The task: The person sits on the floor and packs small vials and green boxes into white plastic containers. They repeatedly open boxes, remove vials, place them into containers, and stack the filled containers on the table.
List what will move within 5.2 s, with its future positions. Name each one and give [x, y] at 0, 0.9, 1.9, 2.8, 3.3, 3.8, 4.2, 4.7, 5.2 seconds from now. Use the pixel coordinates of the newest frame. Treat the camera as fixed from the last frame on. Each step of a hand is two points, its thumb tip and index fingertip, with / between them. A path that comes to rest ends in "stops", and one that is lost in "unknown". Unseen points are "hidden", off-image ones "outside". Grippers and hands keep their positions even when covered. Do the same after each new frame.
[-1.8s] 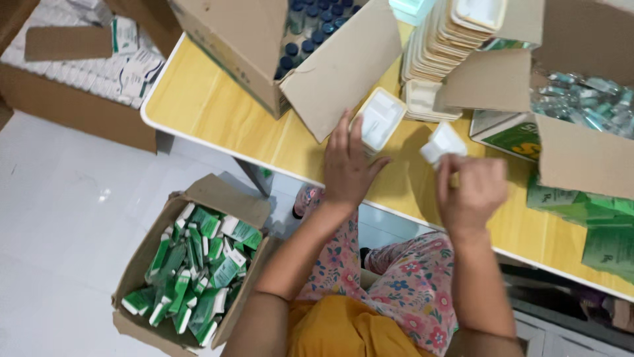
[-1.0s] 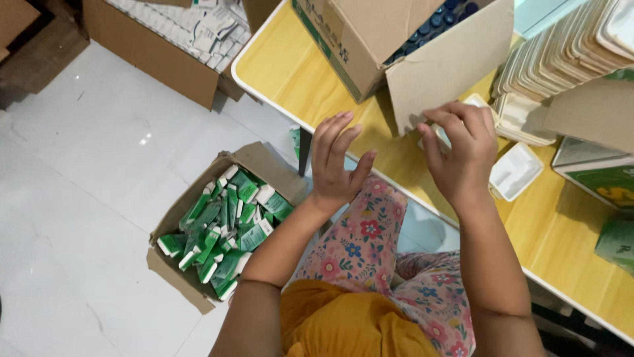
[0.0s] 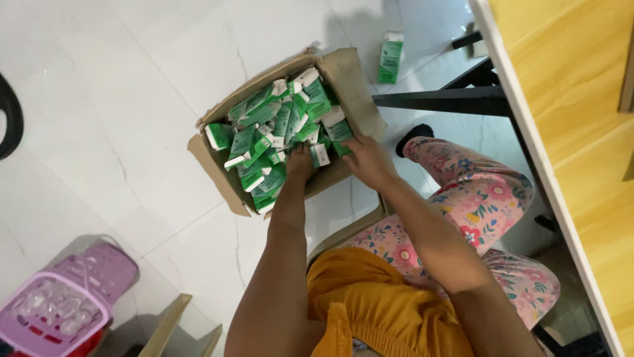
green and white medicine carton: [338, 131] [608, 238] [596, 244] stops
left hand: [316, 165]/[307, 140] [584, 273]/outside [610, 134]/[628, 60] outside outside outside outside outside outside
right hand: [345, 158]/[343, 144] outside outside outside outside outside outside outside outside

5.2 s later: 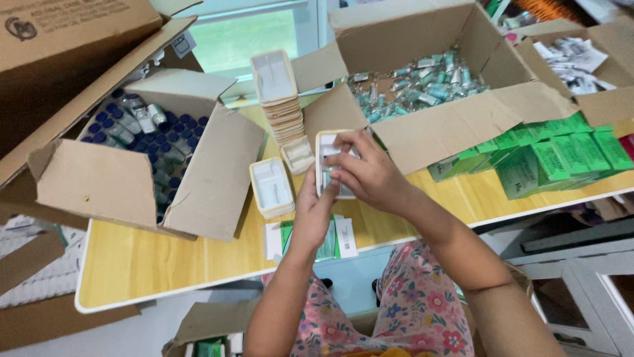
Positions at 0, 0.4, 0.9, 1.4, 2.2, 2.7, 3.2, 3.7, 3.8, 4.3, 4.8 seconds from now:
white plastic tray: [336, 164] [317, 131] [317, 146] [321, 147] [330, 145] [321, 143] [332, 163] [371, 187] [377, 187] stops
blue-capped glass vial: [328, 173] [304, 135] [296, 146] [300, 152] [316, 152] [305, 145] [319, 168] [366, 190] [374, 191] stops
clear ampoule with teal label: hidden hidden hidden [367, 86] [331, 144] [326, 142] [337, 169] [377, 189] [384, 191] stops
left hand: [336, 181]/[329, 158] [318, 151]/[313, 127] [325, 166]/[307, 143] [329, 163]/[312, 140] [340, 162]/[326, 133] [340, 158]/[326, 135] [328, 157]/[312, 130] [330, 264]/[335, 205] [329, 265]/[332, 208] [329, 257]/[302, 208] [335, 255]/[302, 214]
right hand: [332, 174]/[328, 160] [374, 75]/[376, 64] [372, 110]/[359, 103] [372, 83]/[373, 74] [353, 152]/[332, 125] [334, 154]/[335, 115] [341, 175]/[355, 146] [378, 197]/[386, 175] [379, 205]/[385, 187] [329, 260]/[326, 223] [328, 248]/[327, 213]

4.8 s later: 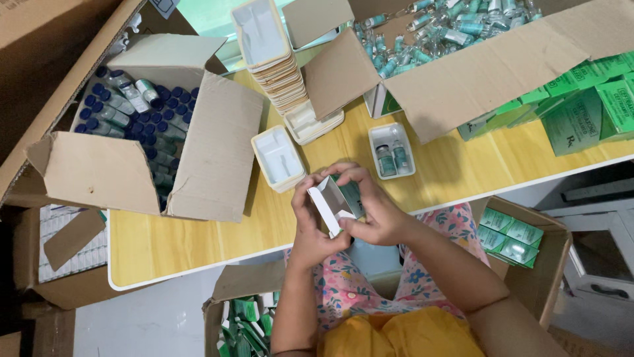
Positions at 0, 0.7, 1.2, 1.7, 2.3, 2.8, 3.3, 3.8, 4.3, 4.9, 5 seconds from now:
green and white medicine carton: [337, 202] [351, 209] [353, 210] [351, 210] [354, 210] [354, 211] [354, 216] [326, 176] [341, 184] [338, 193] [338, 194]
left hand: [351, 225]/[310, 185] [361, 251]/[344, 194] [366, 247]/[348, 194] [338, 215]/[340, 196] [333, 213]/[340, 191] [337, 207]/[338, 181] [327, 221]/[330, 193] [300, 222]/[290, 199] [360, 232]/[331, 221] [337, 224]/[357, 205] [335, 224]/[359, 204]
right hand: [341, 221]/[336, 183] [353, 239]/[346, 194] [357, 246]/[368, 190] [347, 247]/[363, 195] [343, 244]/[358, 202] [347, 244]/[361, 201] [344, 267]/[341, 216] [329, 241]/[334, 185] [355, 211]/[365, 160] [404, 172]/[407, 154] [427, 167]/[429, 156]

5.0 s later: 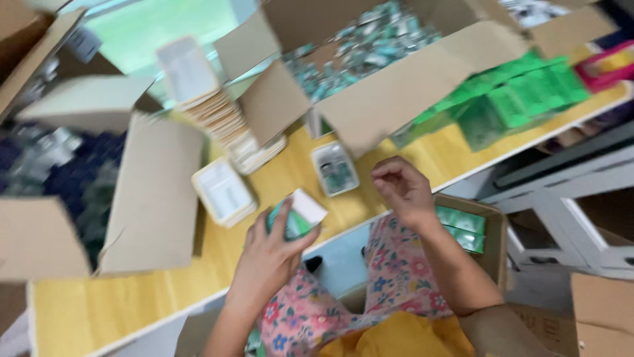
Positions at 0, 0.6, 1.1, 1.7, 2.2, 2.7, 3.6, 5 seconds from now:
white plastic tray: [335, 169] [335, 169] [335, 169] [335, 169] [335, 169] [335, 169] [322, 169] [328, 183]
green and white medicine carton: [295, 217] [267, 229] [267, 229] [267, 229] [267, 229] [267, 229] [268, 220] [276, 223]
blue-capped glass vial: [330, 178] [330, 178] [330, 178] [330, 178] [330, 178] [330, 178] [322, 181] [323, 189]
clear ampoule with teal label: [343, 172] [343, 172] [343, 172] [343, 172] [343, 172] [343, 172] hidden [339, 191]
folded white paper leaflet: hidden outside [453, 87] [345, 238] [322, 219] [324, 269] [330, 171] [334, 176]
left hand: [297, 246]/[318, 224] [336, 253]/[336, 229] [319, 262]/[319, 246] [322, 232]/[317, 224] [318, 221]/[307, 204] [316, 241]/[321, 258] [307, 229]/[304, 213] [309, 244]/[316, 235]
right hand: [376, 182]/[376, 171] outside outside [352, 224]/[341, 213] [342, 214]/[328, 206] [328, 264]/[340, 261] [335, 164]/[349, 173] [354, 196]/[331, 174]

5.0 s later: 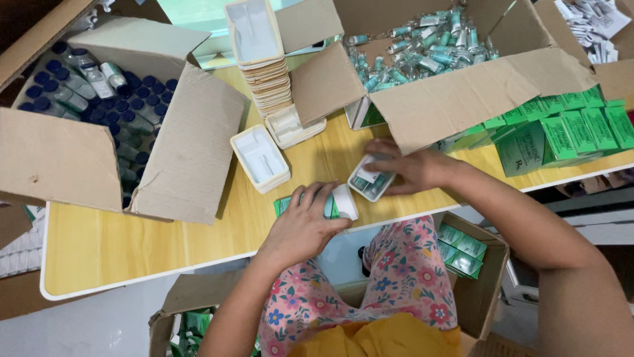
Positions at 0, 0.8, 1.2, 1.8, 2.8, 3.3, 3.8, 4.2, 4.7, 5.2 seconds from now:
white plastic tray: [373, 176] [349, 200] [351, 203] [346, 203] hidden hidden hidden hidden hidden hidden
green and white medicine carton: [313, 204] [306, 206] [307, 209] [308, 208] [316, 209] [317, 208] [319, 209] [320, 211] [321, 213] [383, 210]
clear ampoule with teal label: [376, 185] [349, 211] hidden hidden hidden hidden hidden hidden hidden hidden
folded white paper leaflet: [369, 171] [345, 194] [349, 200] [348, 199] hidden hidden hidden hidden hidden hidden
left hand: [338, 232]/[347, 225] [335, 230]/[350, 225] [336, 230]/[353, 226] [332, 230]/[357, 223] [347, 228]/[348, 187] [352, 220]/[335, 169] [357, 234]/[346, 188] [350, 233]/[343, 204] [352, 230]/[347, 195] [393, 234]/[395, 205]
right hand: [385, 195]/[367, 168] [353, 226]/[343, 191] [356, 228]/[343, 208] [356, 226]/[343, 206] [361, 200]/[358, 182] [351, 204]/[348, 191] [346, 209]/[347, 195] [350, 206]/[347, 195] [345, 212]/[343, 210] [390, 216]/[393, 204]

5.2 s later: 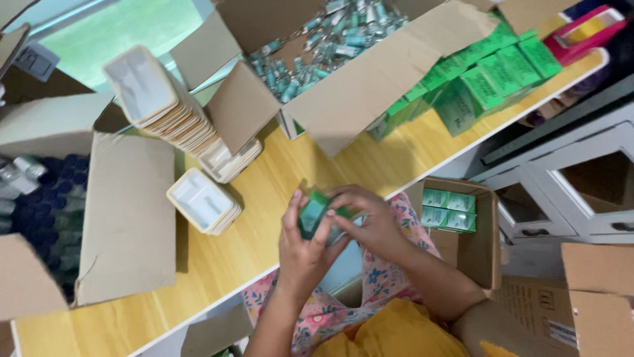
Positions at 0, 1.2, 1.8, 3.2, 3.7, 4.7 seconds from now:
white plastic tray: [201, 199] [201, 199] [200, 200] [248, 189] [254, 205] hidden
cardboard box of blue-capped vials: [54, 213] [54, 213] [54, 213] [54, 213] [55, 202] [72, 214]
left hand: [346, 232]/[331, 208] [329, 234]/[310, 206] [237, 219]/[167, 216] [240, 216]/[158, 219] [142, 205]/[113, 186] [118, 257]/[96, 263]
right hand: [338, 217]/[338, 203] [335, 199]/[336, 191] [222, 230]/[212, 220] [263, 218]/[252, 206] [273, 231]/[259, 219] [16, 229]/outside

